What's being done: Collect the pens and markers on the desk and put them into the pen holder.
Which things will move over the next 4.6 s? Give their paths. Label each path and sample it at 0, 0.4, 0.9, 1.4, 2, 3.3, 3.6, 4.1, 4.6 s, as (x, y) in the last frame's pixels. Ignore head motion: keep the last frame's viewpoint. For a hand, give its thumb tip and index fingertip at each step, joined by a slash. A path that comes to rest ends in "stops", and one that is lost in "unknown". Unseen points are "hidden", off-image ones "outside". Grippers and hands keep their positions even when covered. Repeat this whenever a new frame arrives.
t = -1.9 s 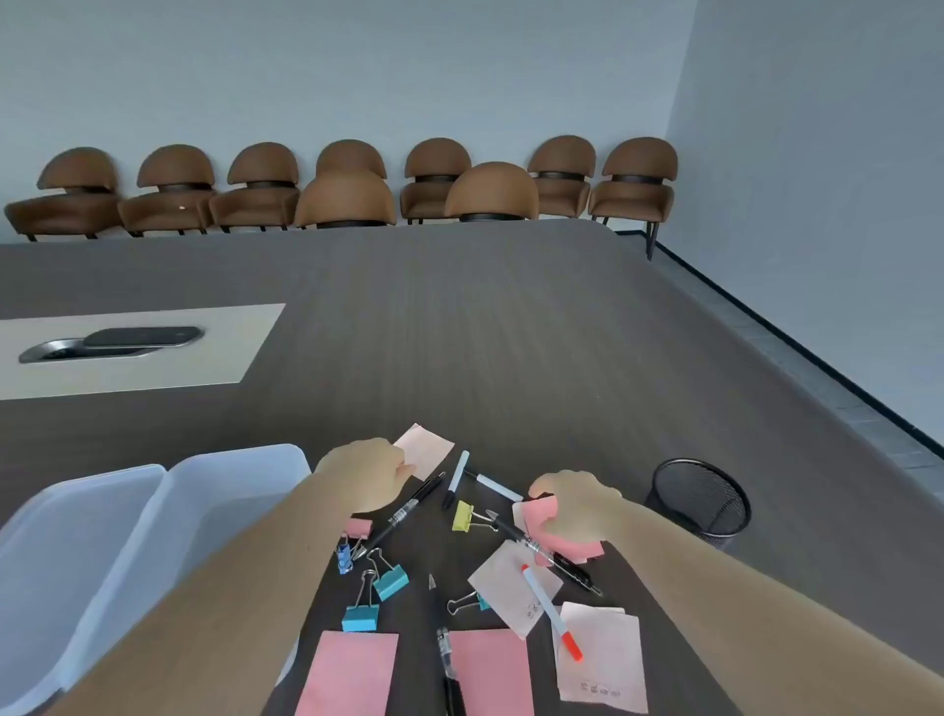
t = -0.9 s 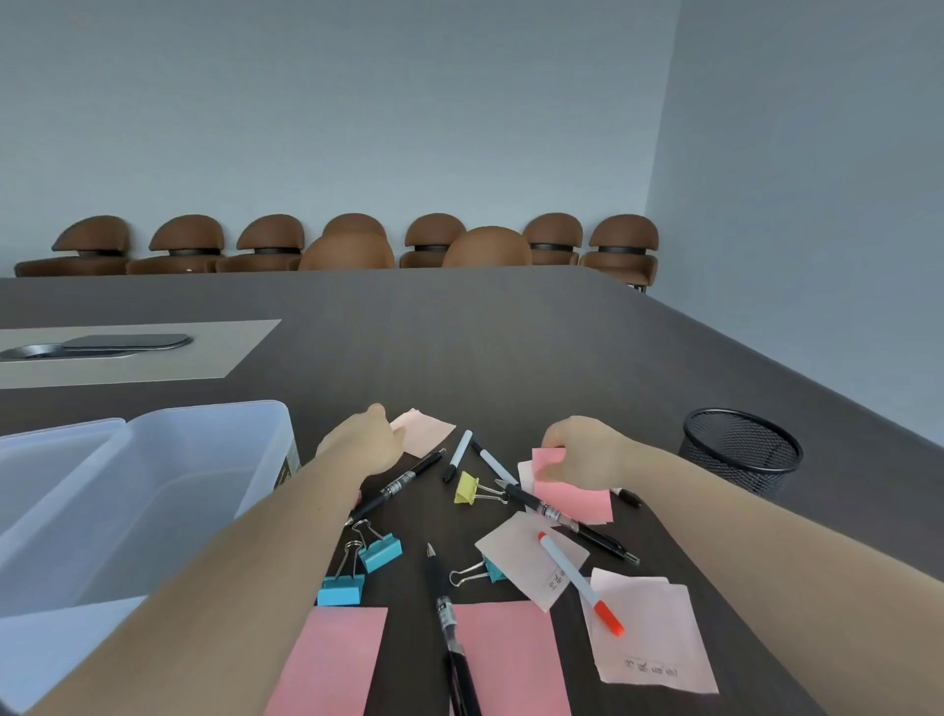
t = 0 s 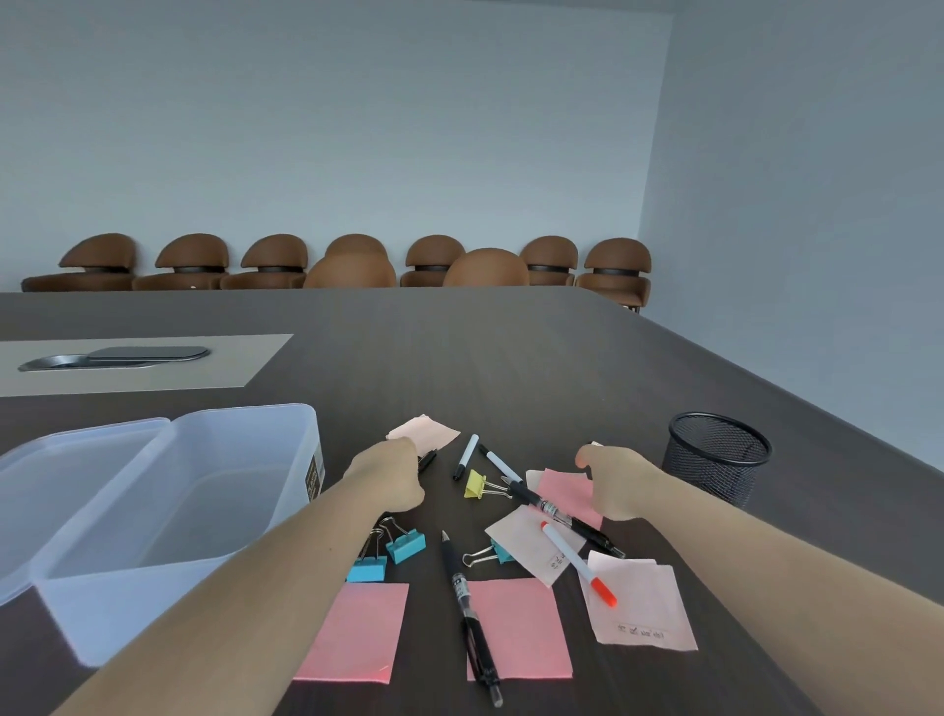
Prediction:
black click pen: (417, 469) (411, 438) (419, 490) (434, 512) (501, 445) (410, 421) (391, 401) (403, 400) (448, 403)
black click pen: (469, 617) (469, 617) (469, 617) (446, 612) hidden hidden hidden hidden hidden
white marker with black cap: (465, 456) (465, 456) (465, 456) (465, 456) (465, 456) (465, 456) (465, 456) (471, 458) (510, 414)
white marker with black cap: (601, 460) (594, 448) (578, 456) (505, 439) (573, 424) (522, 471) (496, 412) (466, 419) hidden
white marker with red cap: (578, 564) (578, 564) (578, 564) (578, 564) (578, 564) (548, 546) (533, 477) (499, 480) (501, 454)
left hand: (405, 484)/(400, 467) (409, 456)/(402, 448) (432, 515)/(425, 543) (445, 552)/(439, 574) (502, 458)/(507, 471) (426, 422)/(423, 424) (405, 400)/(408, 411) (415, 392)/(417, 406) (458, 391)/(463, 398)
right hand: (610, 488)/(584, 462) (611, 466)/(595, 445) (601, 467)/(597, 476) (509, 463)/(522, 461) (579, 443)/(567, 452) (532, 512)/(542, 512) (488, 436)/(504, 441) (463, 443)/(471, 447) (484, 396)/(496, 424)

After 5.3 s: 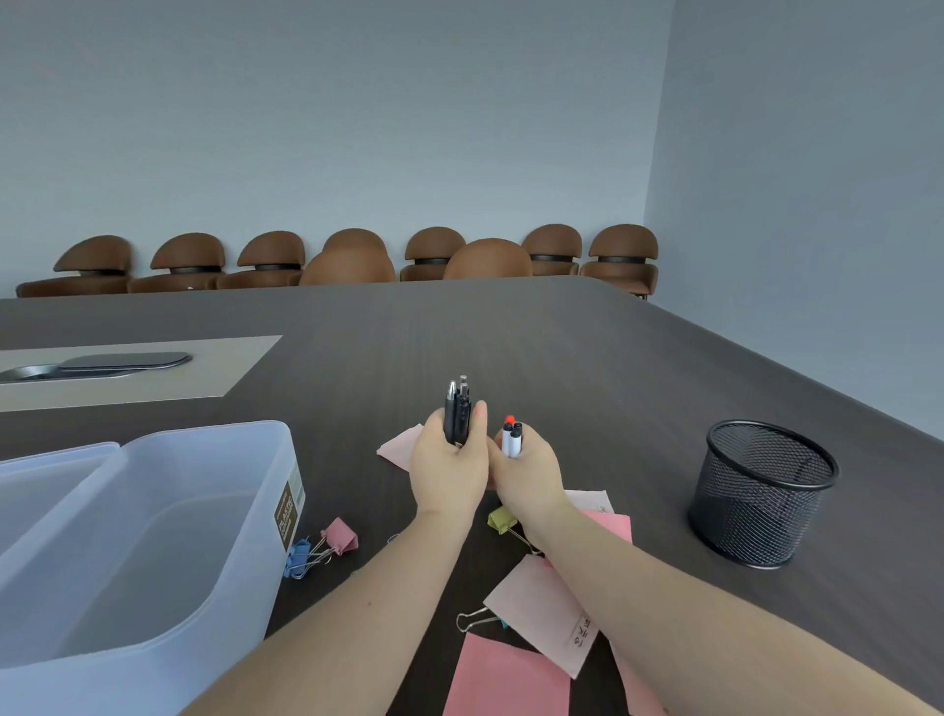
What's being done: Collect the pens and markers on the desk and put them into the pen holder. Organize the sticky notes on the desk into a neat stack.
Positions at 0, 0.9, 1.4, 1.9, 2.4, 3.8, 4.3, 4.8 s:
white marker with black cap: (510, 443) (788, 332) (777, 377) hidden hidden hidden hidden hidden
white marker with red cap: (510, 430) (799, 318) (780, 367) (762, 457) stops
pale pink sticky note: (401, 447) (401, 447) (401, 447) (401, 447) (401, 447) (445, 408) (531, 554) (540, 633)
bright pink sticky notes: (609, 528) (609, 528) (609, 528) (609, 528) (609, 528) (601, 496) (693, 650) (720, 680)
pale sticky note with writing: (543, 613) (543, 613) (543, 613) (543, 613) (543, 613) (543, 613) (543, 613) (535, 574)
left hand: (477, 400)/(475, 433) (747, 284)/(738, 321) (751, 354)/(740, 365) (694, 319)/(673, 317) (443, 455)/(446, 460) (449, 404)/(439, 399) (558, 546)/(547, 538) (581, 640)/(565, 609)
right hand: (480, 436)/(504, 456) (740, 323)/(779, 353) (750, 374)/(765, 398) (755, 333)/(738, 331) (575, 463)/(588, 472) (577, 489)/(581, 474) (661, 665)/(640, 643) (680, 683)/(667, 620)

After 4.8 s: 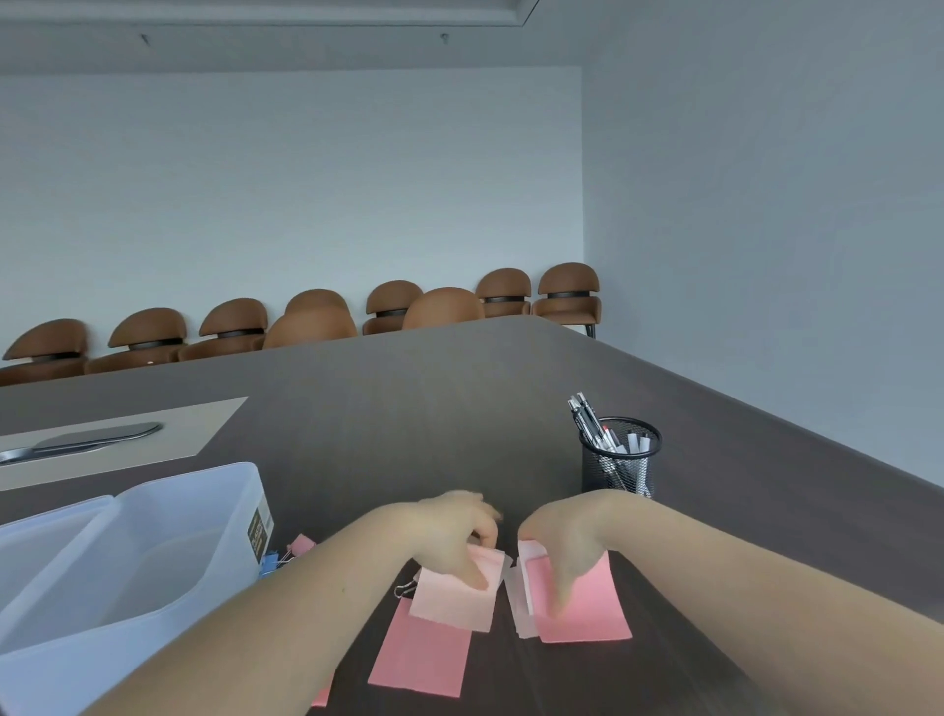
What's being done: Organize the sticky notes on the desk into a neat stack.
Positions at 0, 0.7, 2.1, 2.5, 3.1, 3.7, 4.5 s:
pale pink sticky note: (457, 590) (430, 503) (256, 693) (262, 684) (334, 543) hidden hidden
bright pink sticky notes: (580, 598) (569, 572) (497, 625) (497, 628) (408, 521) (376, 503) (388, 526)
pale sticky note with writing: (462, 554) (441, 507) hidden hidden hidden hidden hidden
pale sticky note pile with writing: (524, 602) (515, 567) (432, 632) (437, 636) hidden hidden hidden
pink square sticky note: (322, 692) (322, 692) (322, 692) (334, 654) hidden hidden hidden
pink square sticky note: (422, 652) (422, 652) (422, 652) (428, 629) hidden hidden hidden
left hand: (485, 589)/(475, 570) (449, 476)/(423, 484) (321, 656)/(315, 625) (322, 643)/(311, 619) (349, 497)/(358, 498) (346, 480)/(360, 489) (354, 477)/(365, 486)
right hand: (550, 603)/(549, 566) (541, 589)/(550, 546) (448, 645)/(394, 593) (442, 650)/(416, 602) (386, 511)/(389, 493) (348, 511)/(365, 476) (394, 463)/(403, 468)

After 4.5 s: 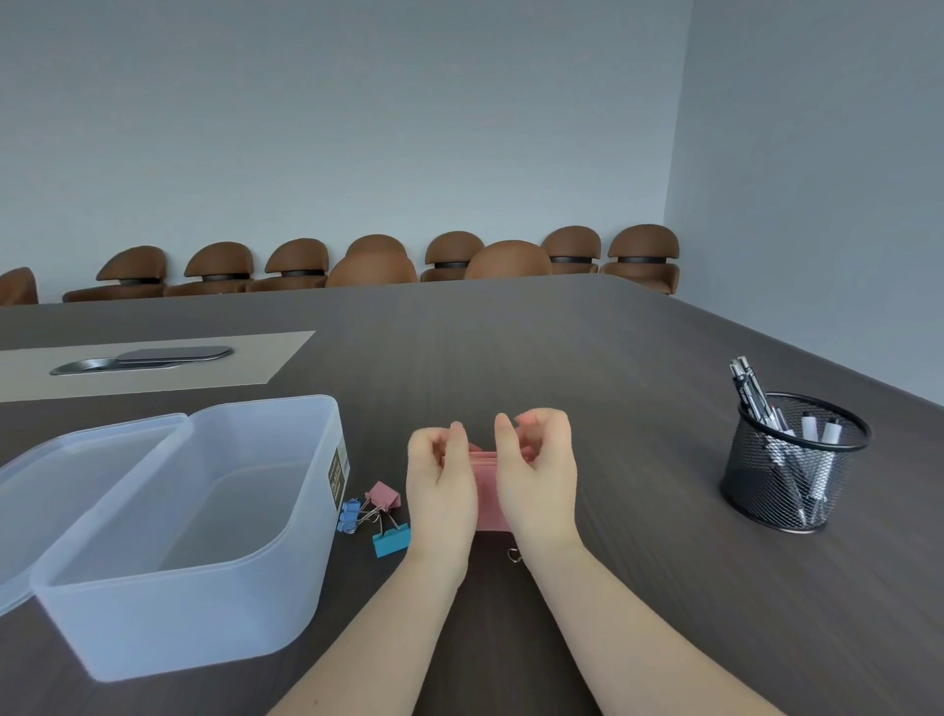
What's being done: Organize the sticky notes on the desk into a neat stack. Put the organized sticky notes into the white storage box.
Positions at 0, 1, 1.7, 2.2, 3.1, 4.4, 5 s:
bright pink sticky notes: (487, 490) (486, 471) (487, 445) (405, 380) (247, 477) (263, 490) (250, 487)
left hand: (453, 427)/(466, 440) (485, 447)/(483, 445) (449, 455)/(465, 428) (354, 382)/(375, 362) (212, 436)/(222, 441) (286, 462)/(279, 465) (285, 393)/(284, 396)
right hand: (502, 416)/(512, 424) (517, 417)/(495, 434) (539, 405)/(522, 399) (537, 414)/(515, 438) (507, 423)/(492, 452) (483, 435)/(476, 462) (471, 437)/(480, 472)

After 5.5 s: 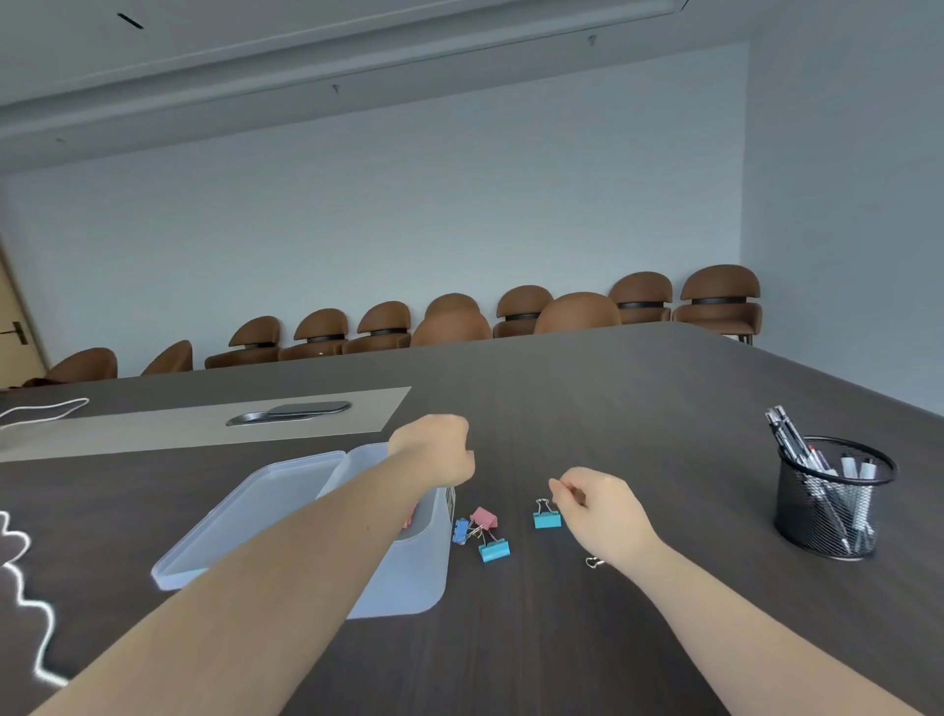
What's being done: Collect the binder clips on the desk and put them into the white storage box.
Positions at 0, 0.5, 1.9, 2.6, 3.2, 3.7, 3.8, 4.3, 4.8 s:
teal binder clip: (494, 549) hidden hidden hidden hidden hidden hidden (386, 449) (353, 509)
teal binder clip: (547, 518) (547, 518) (547, 518) (547, 518) (541, 510) (519, 483) (514, 477) (488, 445) (409, 487)
left hand: (464, 444)/(452, 446) (532, 544)/(516, 502) (504, 519)/(496, 516) (514, 511)/(504, 524) (511, 512)/(501, 525) (512, 516)/(504, 527) (510, 507)/(504, 515) (399, 417)/(392, 428) (358, 495)/(351, 494)
right hand: (556, 478)/(572, 509) (558, 537)/(579, 493) (587, 504)/(608, 535) (576, 549)/(613, 533) (516, 501)/(550, 502) (525, 507)/(546, 500) (525, 486)/(546, 481) (446, 419)/(457, 422) (380, 480)/(380, 478)

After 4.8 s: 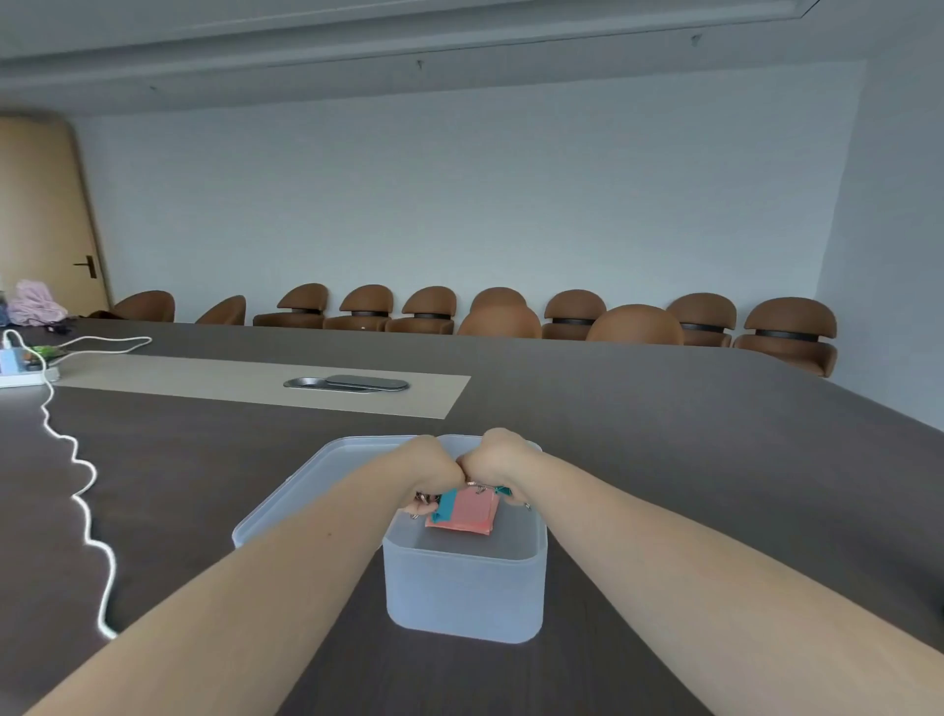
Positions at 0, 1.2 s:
left hand: (449, 491)/(443, 489) (365, 499)/(365, 566)
right hand: (475, 478)/(478, 476) (553, 508)/(549, 513)

